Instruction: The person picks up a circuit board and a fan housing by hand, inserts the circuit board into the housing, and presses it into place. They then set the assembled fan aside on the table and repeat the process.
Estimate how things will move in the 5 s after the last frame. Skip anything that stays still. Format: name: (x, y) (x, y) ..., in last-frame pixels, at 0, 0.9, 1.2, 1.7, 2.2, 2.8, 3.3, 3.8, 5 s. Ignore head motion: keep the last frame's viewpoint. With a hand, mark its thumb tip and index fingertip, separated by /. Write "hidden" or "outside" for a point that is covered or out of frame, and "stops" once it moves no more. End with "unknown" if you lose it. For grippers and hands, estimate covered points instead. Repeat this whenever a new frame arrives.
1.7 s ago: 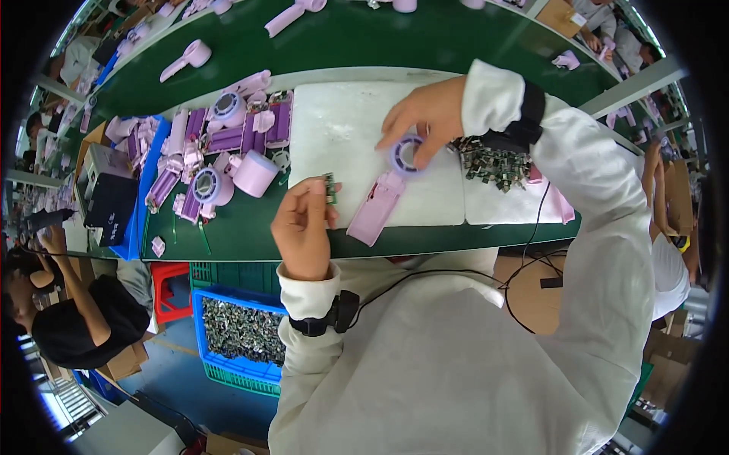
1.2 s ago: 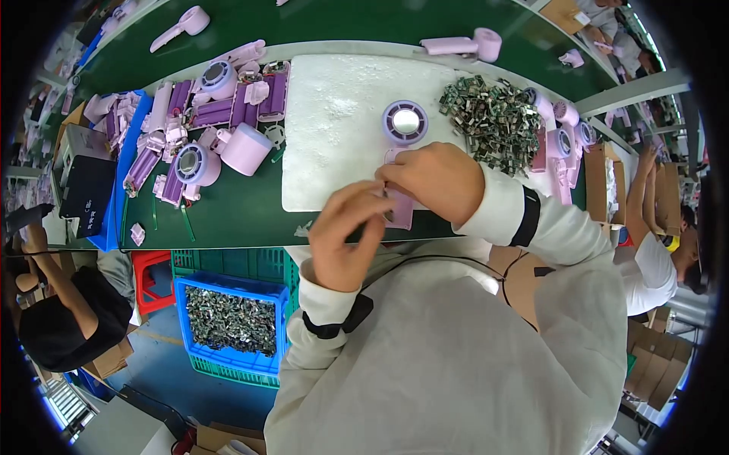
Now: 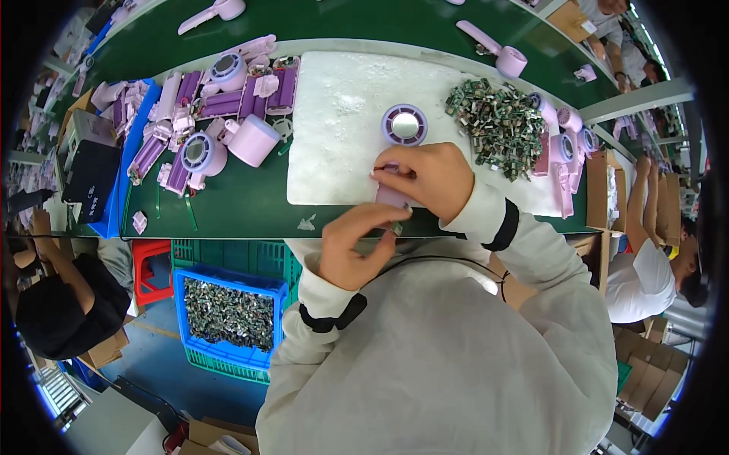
lilac handheld fan housing: (399, 154) (398, 165) (400, 165) (410, 167) (410, 162) (405, 174) (404, 163) (406, 168) (440, 12)
small green circuit board: (394, 229) (363, 176) (370, 176) (382, 171) (381, 169) (385, 180) (378, 172) (386, 178) (410, 1)
left hand: (392, 230)/(404, 213) (372, 182)/(361, 164) (368, 177)/(364, 163) (373, 182)/(372, 158) (371, 182)/(371, 160) (368, 196)/(374, 184) (369, 182)/(369, 162) (377, 186)/(377, 164) (441, 164)/(443, 132)
right hand: (385, 177)/(383, 167) (389, 182)/(380, 172) (388, 182)/(380, 169) (392, 178)/(390, 169) (392, 176)/(390, 166) (394, 186)/(390, 177) (398, 179)/(394, 165) (402, 182)/(400, 171) (421, 7)/(410, 10)

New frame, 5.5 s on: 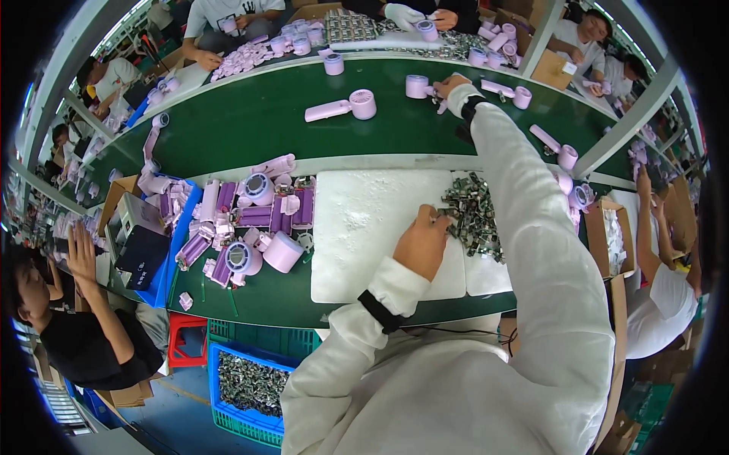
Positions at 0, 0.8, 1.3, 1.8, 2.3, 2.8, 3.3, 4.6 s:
lilac handheld fan housing: (428, 88) (495, 116) stops
lilac handheld fan housing: (411, 115) (439, 100) (400, 271) (395, 272) (398, 274) (401, 289) (401, 293) (397, 284)
small green circuit board: (436, 101) hidden hidden (409, 140) stops
small green circuit board: (442, 215) (397, 277) (378, 288) (397, 293) (379, 283) (393, 287) (401, 295) (395, 277)
left hand: (445, 238)/(446, 223) (398, 286)/(392, 264) (387, 297)/(382, 282) (398, 303)/(396, 286) (383, 294)/(380, 275) (388, 295)/(387, 275) (394, 302)/(400, 285) (389, 287)/(392, 271)
right hand: (435, 87)/(440, 89) (483, 89)/(469, 88) (415, 302)/(411, 266) (415, 277)/(398, 269) (404, 281)/(401, 272) (410, 292)/(405, 283) (416, 298)/(410, 290) (404, 300)/(401, 292)

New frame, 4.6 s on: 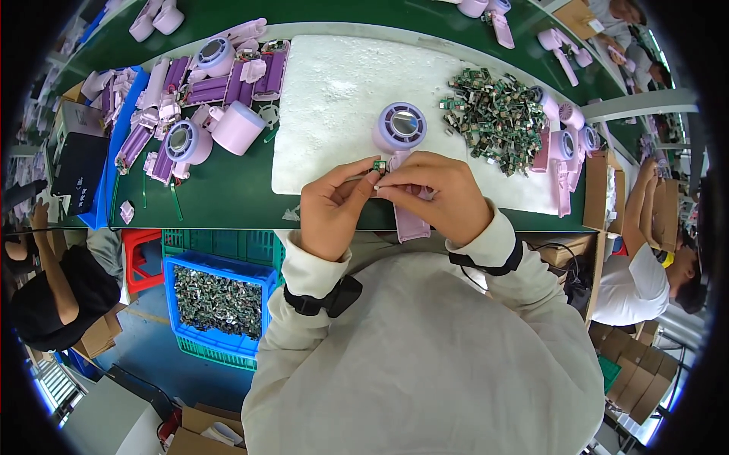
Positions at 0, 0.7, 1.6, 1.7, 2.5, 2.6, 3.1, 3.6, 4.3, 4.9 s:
lilac handheld fan housing: (406, 167) (403, 170) (460, 12) (450, 1) (563, 52) stops
lilac handheld fan housing: (465, 5) (465, 5) (465, 5) (465, 5) (481, 24) (494, 27) (419, 32) (402, 158) stops
small green circuit board: (379, 168) (382, 174) (413, 17) (413, 5) hidden hidden hidden hidden hidden hidden
small green circuit board: hidden hidden hidden hidden (420, 152) (406, 146) (327, 136) (354, 178) (387, 212) (356, 169)
small green circuit board: hidden hidden hidden hidden (437, 153) (426, 154) (364, 143) stops
left hand: (372, 180)/(376, 160) (373, 187)/(376, 166) (413, 172)/(413, 142) (428, 164)/(430, 132) (418, 159)/(420, 141) (406, 163)/(408, 143) (338, 161)/(338, 139) (353, 190)/(352, 167) (387, 222)/(394, 201) (358, 181)/(355, 157)
right hand: (391, 198)/(388, 187) (400, 178)/(400, 167) (432, 27)/(424, 30) (434, 5)/(426, 8) (484, 31)/(467, 16) (488, 34)/(474, 21) (446, 53)/(466, 37) (403, 210)/(410, 189) (393, 180)/(382, 163) (395, 176)/(382, 160)

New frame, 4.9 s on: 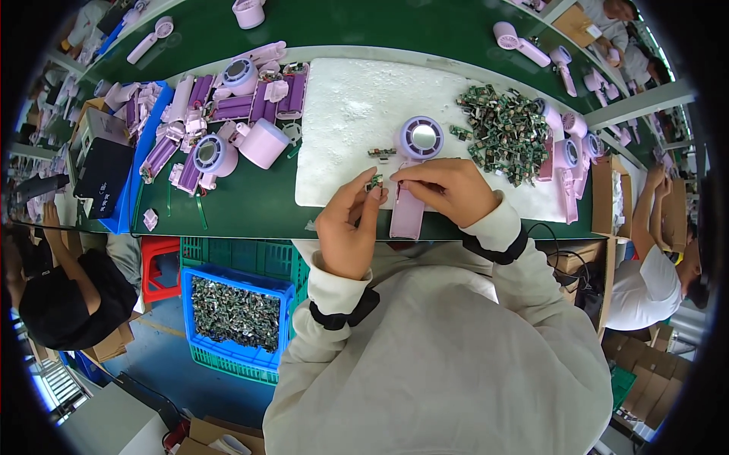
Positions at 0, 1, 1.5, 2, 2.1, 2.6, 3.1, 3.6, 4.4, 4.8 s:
lilac handheld fan housing: (413, 175) (425, 181) (427, 189) (424, 186) (424, 185) (428, 183) (422, 179) (428, 180) (441, 152) outside
small green circuit board: (374, 183) (393, 186) (399, 198) (400, 194) (401, 189) (398, 185) (396, 181) (406, 183) (420, 143) outside
left hand: (376, 194)/(373, 172) (385, 195)/(390, 175) (388, 205)/(398, 189) (393, 198)/(400, 184) (393, 197)/(399, 180) (391, 192)/(394, 173) (391, 190)/(393, 171) (393, 198)/(402, 176) (389, 177)/(381, 152) (384, 172)/(377, 157)
right hand: (410, 189)/(398, 174) (412, 192)/(408, 183) (417, 200)/(414, 191) (414, 197)/(413, 187) (416, 198)/(413, 187) (422, 198)/(411, 180) (417, 182)/(416, 167) (421, 187)/(427, 166) (439, 139)/(439, 119) (465, 5)/outside

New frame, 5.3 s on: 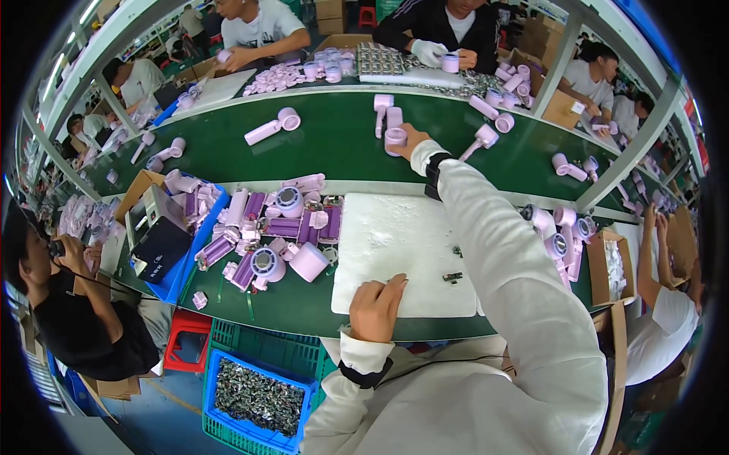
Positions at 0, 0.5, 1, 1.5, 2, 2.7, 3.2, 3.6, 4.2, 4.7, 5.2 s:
lilac handheld fan housing: (395, 130) (412, 236) (409, 277) (407, 282) (405, 287) (410, 284) (415, 287) stops
small green circuit board: hidden hidden hidden hidden (383, 293) (373, 286) (392, 289) (397, 297) (402, 299) stops
left hand: (397, 291)/(395, 281) (397, 305)/(395, 294) (424, 328)/(431, 317) (423, 333)/(428, 321) (394, 296)/(386, 281) (383, 293)/(376, 273) (389, 295)/(389, 278) (391, 301)/(394, 287) (397, 306)/(402, 291) stops
right hand: (386, 148)/(403, 127) (440, 165)/(432, 194) (418, 280)/(412, 263) (402, 295)/(401, 285) (406, 294)/(395, 285) (402, 288)/(400, 280) (409, 295)/(404, 287) (412, 298)/(409, 292) (415, 303)/(413, 295) (416, 303)/(413, 294) (416, 297)/(415, 290)

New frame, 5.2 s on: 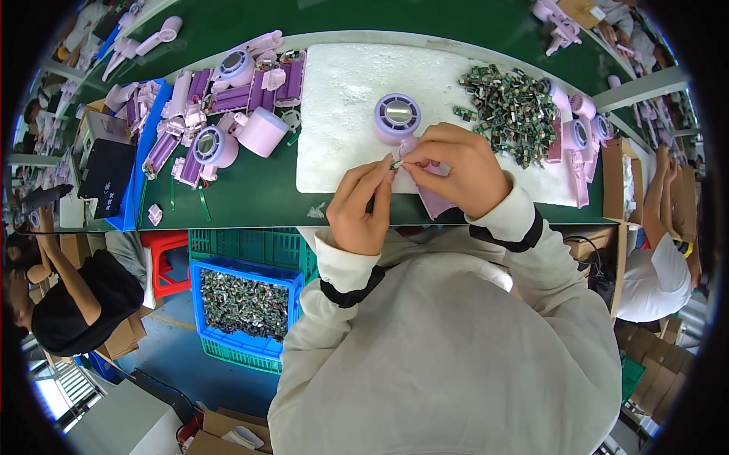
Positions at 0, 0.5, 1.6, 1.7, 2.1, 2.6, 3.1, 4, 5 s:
lilac handheld fan housing: (412, 155) (408, 158) (523, 12) stops
lilac handheld fan housing: hidden hidden outside outside outside (393, 119) (405, 147) (400, 143) (411, 150)
small green circuit board: (395, 165) (390, 165) (508, 4) stops
small green circuit board: hidden (458, 143) hidden hidden (408, 147) (358, 159) (386, 187) (364, 152) (392, 163)
left hand: (387, 179)/(390, 156) (384, 183)/(385, 160) (413, 168)/(419, 140) (405, 165)/(408, 137) (406, 163)/(408, 132) (359, 173)/(360, 148) (390, 195)/(390, 174) (372, 163)/(365, 144) (384, 171)/(390, 154)
right hand: (411, 167)/(409, 157) (396, 178)/(398, 168) outside outside outside (442, 183)/(424, 172) (413, 163)/(399, 151) (398, 159)/(396, 148) (407, 160)/(406, 152)

